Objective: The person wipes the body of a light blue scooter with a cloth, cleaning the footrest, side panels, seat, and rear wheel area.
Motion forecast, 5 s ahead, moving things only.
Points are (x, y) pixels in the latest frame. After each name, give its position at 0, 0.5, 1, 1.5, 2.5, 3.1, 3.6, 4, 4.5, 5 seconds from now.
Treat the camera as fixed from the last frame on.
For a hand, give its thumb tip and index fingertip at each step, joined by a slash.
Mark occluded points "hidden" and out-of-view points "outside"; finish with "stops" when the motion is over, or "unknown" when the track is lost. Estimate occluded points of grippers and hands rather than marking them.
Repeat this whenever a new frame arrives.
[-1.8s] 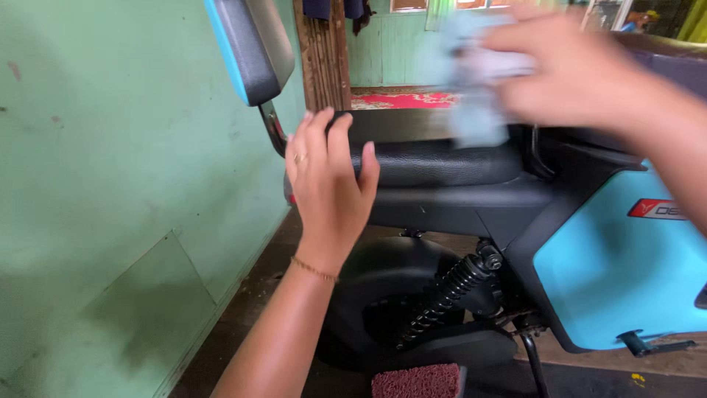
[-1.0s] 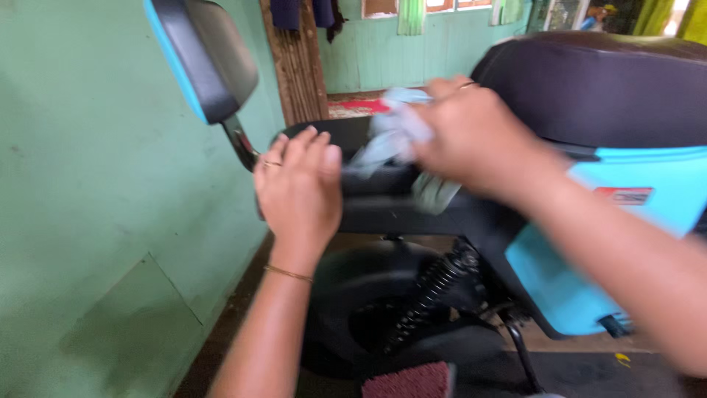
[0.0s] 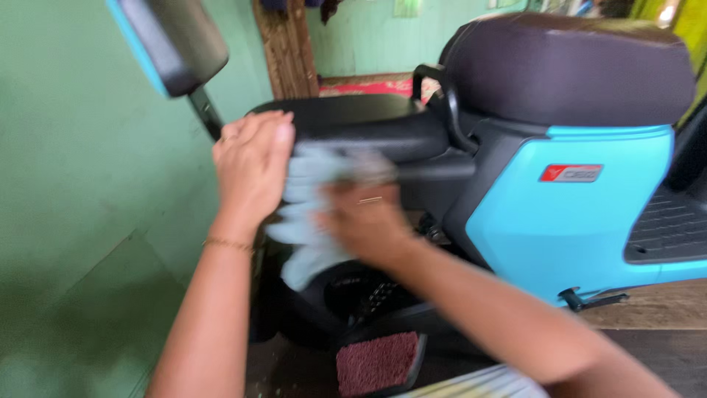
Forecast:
light blue cloth: (315, 208) (373, 141) (347, 223) (302, 276) (327, 257) (287, 246) (315, 217) (444, 247) (305, 231) (292, 238)
left hand: (286, 130)/(291, 119) (281, 130)/(270, 103) (257, 269)/(241, 258) (258, 278)/(251, 265) (251, 273)/(256, 267) (318, 305)/(330, 300) (318, 218)/(302, 206) (404, 228)/(418, 223) (322, 249)/(311, 242) (311, 253)/(293, 241)
right hand: (332, 227)/(324, 209) (326, 186)/(305, 156) (361, 268)/(345, 258) (284, 252)/(279, 241) (321, 231)/(326, 222) (297, 245)/(291, 232) (377, 258)/(359, 234) (414, 326)/(418, 328) (393, 315)/(388, 312) (315, 278)/(315, 272)

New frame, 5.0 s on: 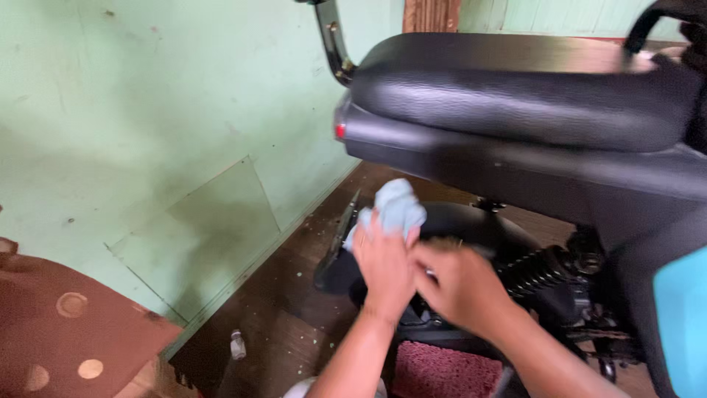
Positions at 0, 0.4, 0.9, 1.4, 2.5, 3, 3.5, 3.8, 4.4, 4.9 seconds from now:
light blue cloth: (394, 210) (364, 243) (360, 196) (330, 224) (369, 186) (322, 239) (384, 182) (334, 214) (368, 194) (367, 210)
left hand: (411, 234)/(395, 214) (369, 283)/(368, 269) (346, 206)/(351, 191) (330, 251)/(341, 249) (356, 190)/(367, 190) (319, 253)/(322, 251) (379, 183)/(381, 184) (326, 204)/(318, 197) (360, 190)/(372, 185) (366, 223)/(365, 204)
right hand: (414, 269)/(416, 262) (382, 198)/(394, 199) (377, 205)/(391, 194) (376, 206)/(388, 194) (379, 208)/(395, 199) (379, 209)/(393, 198) (380, 211)/(394, 199) (380, 208)/(394, 197) (361, 182)/(362, 171) (359, 164)/(365, 161)

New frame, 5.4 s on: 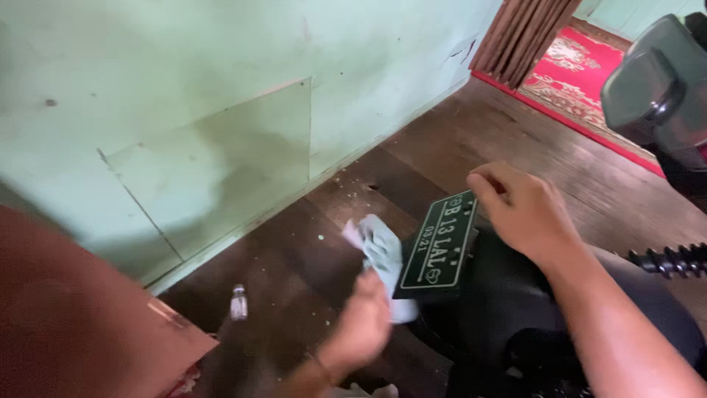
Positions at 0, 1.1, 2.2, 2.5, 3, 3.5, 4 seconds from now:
light blue cloth: (381, 256) (417, 326) (464, 331) (611, 383) (470, 337) (496, 280) (386, 266)
left hand: (392, 296)/(387, 273) (482, 319)/(451, 302) (511, 368)/(504, 343) (535, 367)/(546, 351) (378, 303)/(382, 289) (353, 279)/(351, 271) (307, 289)/(362, 274)
right hand: (475, 181)/(477, 175) (494, 184)/(498, 180) (579, 331)/(570, 291) (605, 394)/(620, 313) (453, 390)/(439, 336) (482, 325)/(490, 273) (346, 286)/(351, 265)

